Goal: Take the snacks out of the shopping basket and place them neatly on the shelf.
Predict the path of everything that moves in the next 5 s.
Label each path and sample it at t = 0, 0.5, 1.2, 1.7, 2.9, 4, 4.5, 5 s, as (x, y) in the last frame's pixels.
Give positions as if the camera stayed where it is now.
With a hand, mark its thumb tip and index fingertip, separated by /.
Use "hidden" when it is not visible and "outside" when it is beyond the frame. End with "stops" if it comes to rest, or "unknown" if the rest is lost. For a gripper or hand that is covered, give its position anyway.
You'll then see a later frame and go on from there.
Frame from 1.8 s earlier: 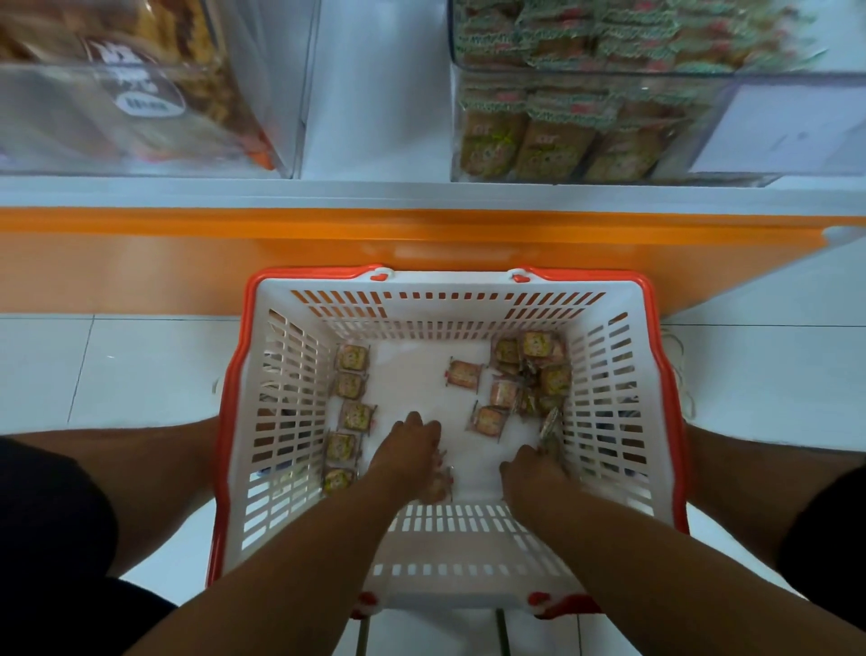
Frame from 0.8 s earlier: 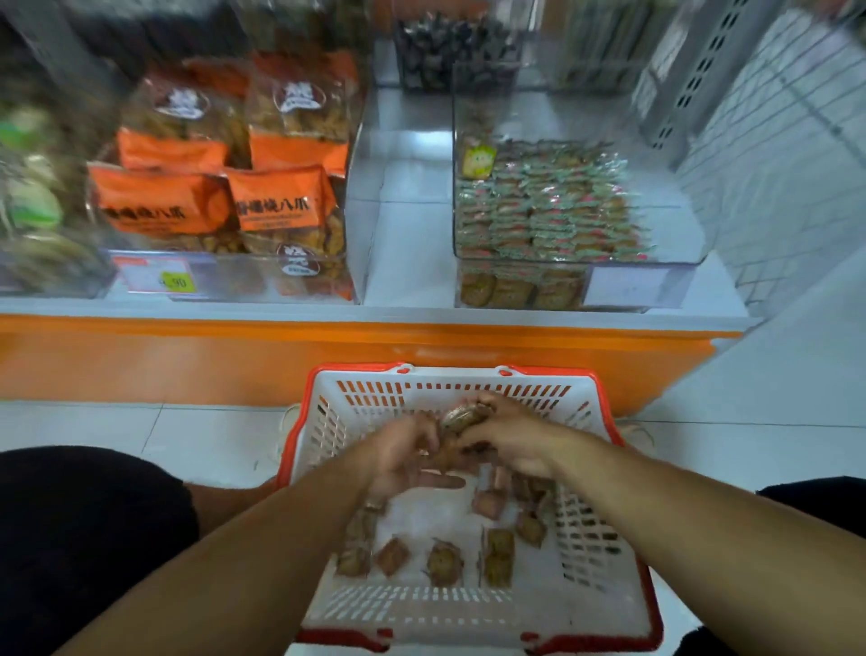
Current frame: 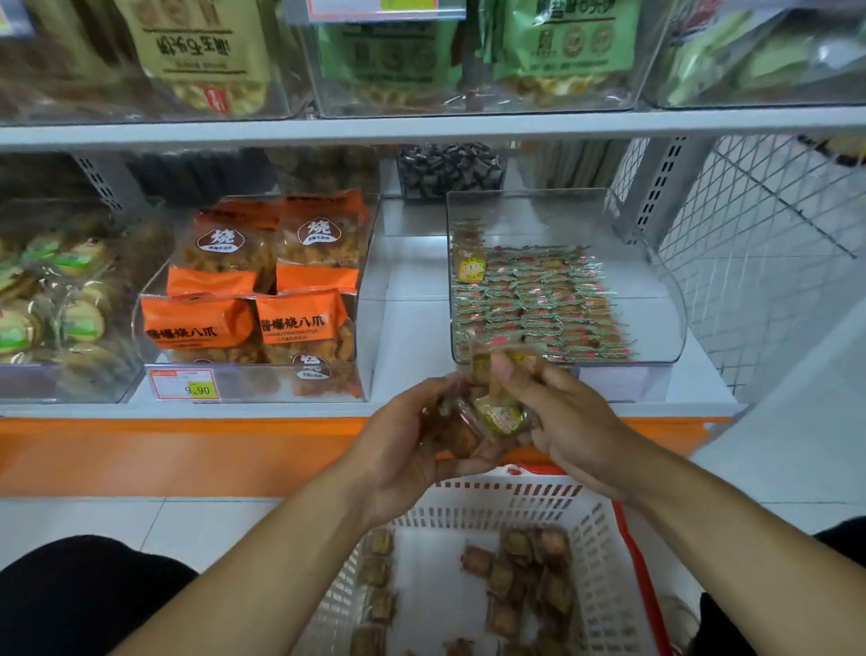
bunch of small wrapped snacks: (497, 410) (511, 423) (499, 400) (498, 429) (485, 411) (477, 280) (468, 282) (466, 285)
bunch of small wrapped snacks: (455, 430) (458, 462) (457, 455) (443, 460) (435, 447) (454, 376) (453, 369) (423, 333)
left hand: (461, 378)/(492, 391) (480, 414)/(476, 421) (476, 406)/(480, 417) (473, 408)/(470, 430) (468, 411)/(455, 416) (476, 313)/(468, 289) (451, 296)/(464, 315) (419, 328)/(443, 312)
right hand: (496, 357)/(473, 357) (505, 396)/(487, 400) (504, 403)/(498, 395) (515, 421)/(502, 405) (509, 417)/(495, 381) (475, 287)/(492, 246) (480, 294)/(476, 238) (440, 338)/(433, 317)

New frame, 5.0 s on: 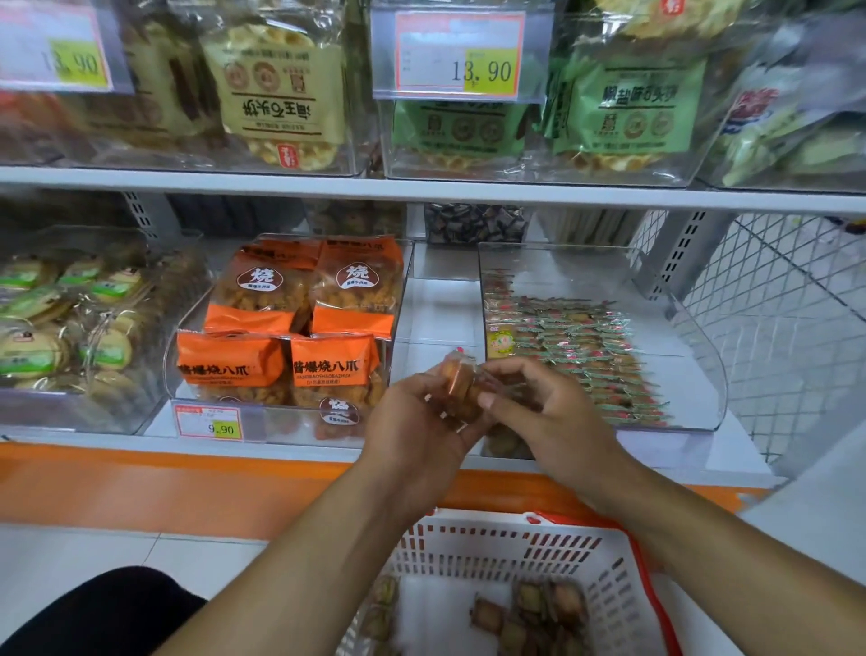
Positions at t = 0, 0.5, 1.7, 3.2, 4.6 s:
bunch of small wrapped snacks: (461, 387) (507, 397) (510, 409) (498, 355) hidden
left hand: (459, 382)/(482, 366) (490, 400)/(499, 385) (494, 418)/(489, 391) (532, 440)/(532, 387) outside
right hand: (479, 394)/(473, 372) (531, 407)/(534, 372) (528, 422)/(533, 373) (518, 362)/(502, 316) (543, 648)/(542, 599)

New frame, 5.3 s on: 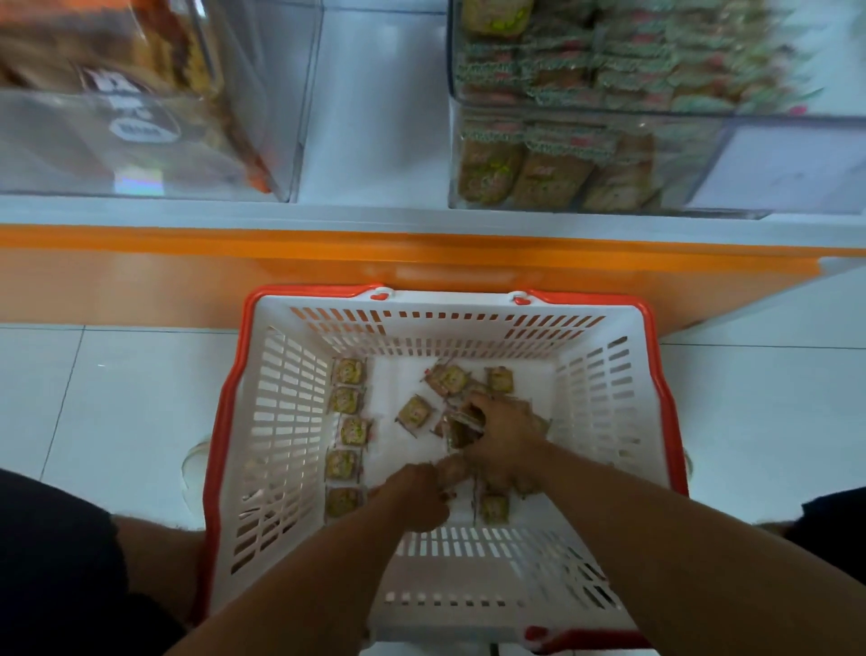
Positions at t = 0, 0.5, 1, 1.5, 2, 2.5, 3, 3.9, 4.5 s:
bunch of small wrapped snacks: (467, 425) (467, 376) (471, 278) (491, 276) (459, 209) (498, 240) (500, 239) (465, 239) (466, 265)
left hand: (442, 498)/(431, 490) (487, 351)/(501, 358) (541, 276)/(527, 250) (517, 164)/(490, 161) (422, 107)/(493, 108) (496, 213)/(459, 146) (459, 199)/(477, 211) (444, 186)/(458, 160) (484, 214)/(500, 222)
right hand: (450, 459)/(455, 416) (458, 409)/(459, 362) (416, 355)/(457, 83) (476, 341)/(464, 145) (585, 255)/(623, 70) (616, 214)/(515, 188) (614, 245)/(531, 152) (568, 317)/(511, 78) (578, 284)/(518, 183)

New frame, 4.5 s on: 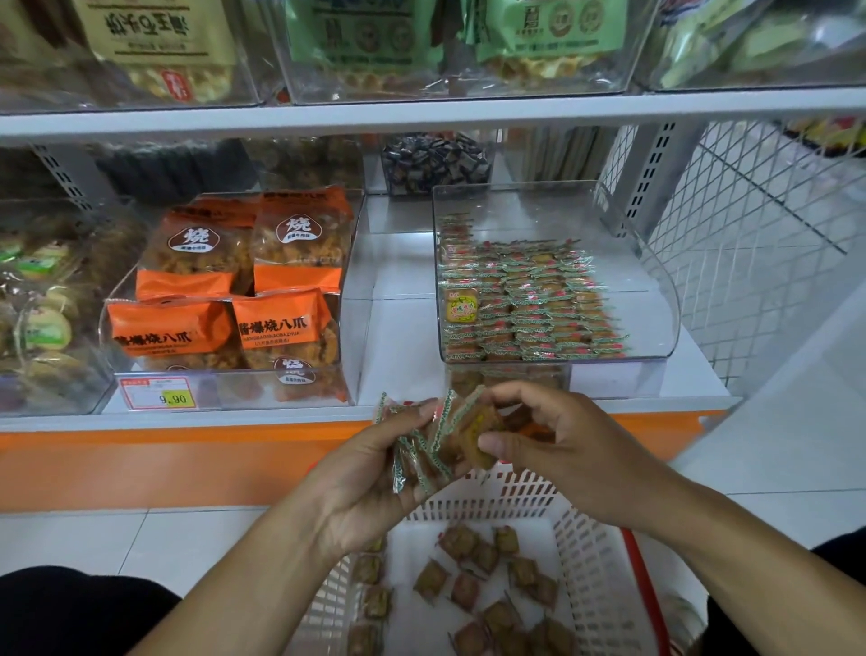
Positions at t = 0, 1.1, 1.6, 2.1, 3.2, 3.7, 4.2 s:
bunch of small wrapped snacks: (449, 436) (458, 426) (461, 447) (471, 439) (466, 462) (504, 315) (494, 238)
bunch of small wrapped snacks: hidden hidden hidden hidden hidden (420, 325) (437, 320)
left hand: (453, 417)/(463, 417) (443, 412)/(456, 404) (460, 435)/(466, 408) (449, 435)/(458, 386) (451, 424)/(440, 368) (458, 324)/(452, 302) (476, 333)/(477, 299)
right hand: (484, 439)/(467, 403) (489, 438)/(473, 389) (500, 480)/(471, 413) (517, 468)/(480, 414) (487, 524)/(458, 425) (492, 364)/(501, 292) (495, 268)/(497, 242)

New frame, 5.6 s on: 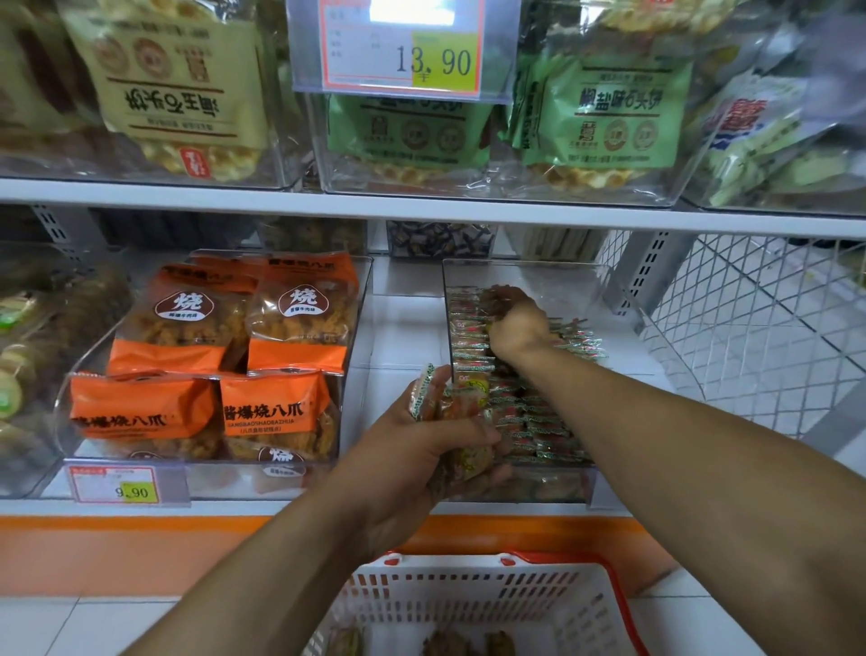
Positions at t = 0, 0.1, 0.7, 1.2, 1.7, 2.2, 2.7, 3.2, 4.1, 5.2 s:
bunch of small wrapped snacks: (453, 426) (453, 426) (450, 455) (484, 483) (479, 487) (487, 489) (516, 485) (477, 512) (485, 519) (506, 344)
left hand: (501, 442)/(498, 388) (501, 437)/(497, 387) (428, 388)/(495, 430) (455, 485)/(477, 468) (477, 540)/(456, 457) (489, 543)/(479, 473) (422, 488)/(464, 488) (434, 498)/(424, 465) (448, 493)/(449, 462) (545, 463)/(507, 351)
right hand: (497, 323)/(493, 294) (494, 328)/(498, 292) (455, 493)/(447, 420) (518, 522)/(520, 455) (539, 511)/(498, 471) (523, 490)/(490, 472) (528, 483)/(507, 458) (512, 550)/(477, 497) (499, 550)/(464, 506) (499, 355)/(519, 310)

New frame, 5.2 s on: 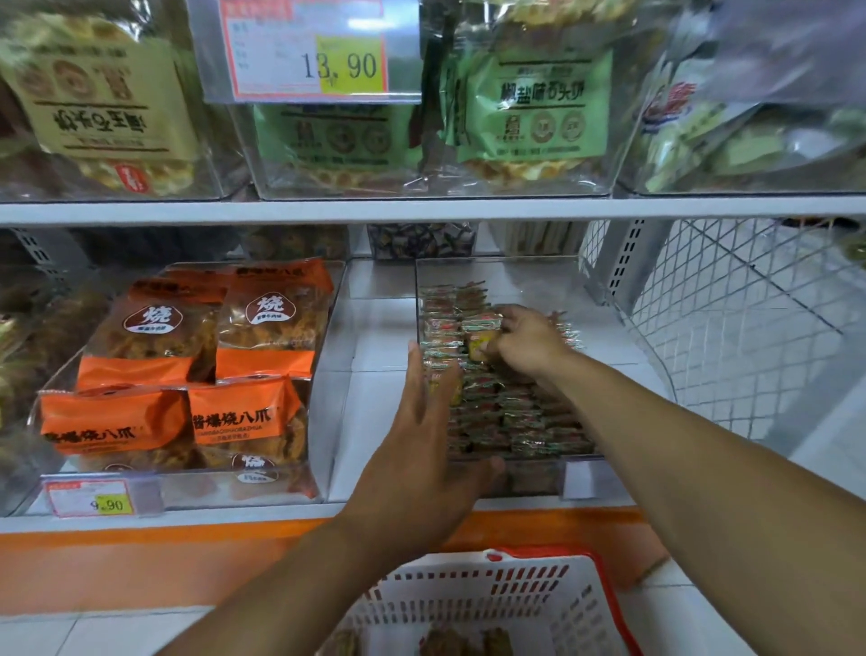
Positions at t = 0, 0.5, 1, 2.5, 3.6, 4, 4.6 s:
bunch of small wrapped snacks: hidden hidden hidden outside (435, 586) (449, 559) (438, 532)
left hand: (509, 456)/(466, 347) (499, 468)/(475, 356) (455, 460)/(456, 425) outside (412, 591)/(439, 562) (407, 507)/(447, 503) (393, 489)/(424, 509)
right hand: (476, 352)/(496, 306) (476, 342)/(478, 301) (508, 325)/(490, 301) outside (459, 637)/(442, 584) (442, 571)/(418, 530) (471, 553)/(442, 494)

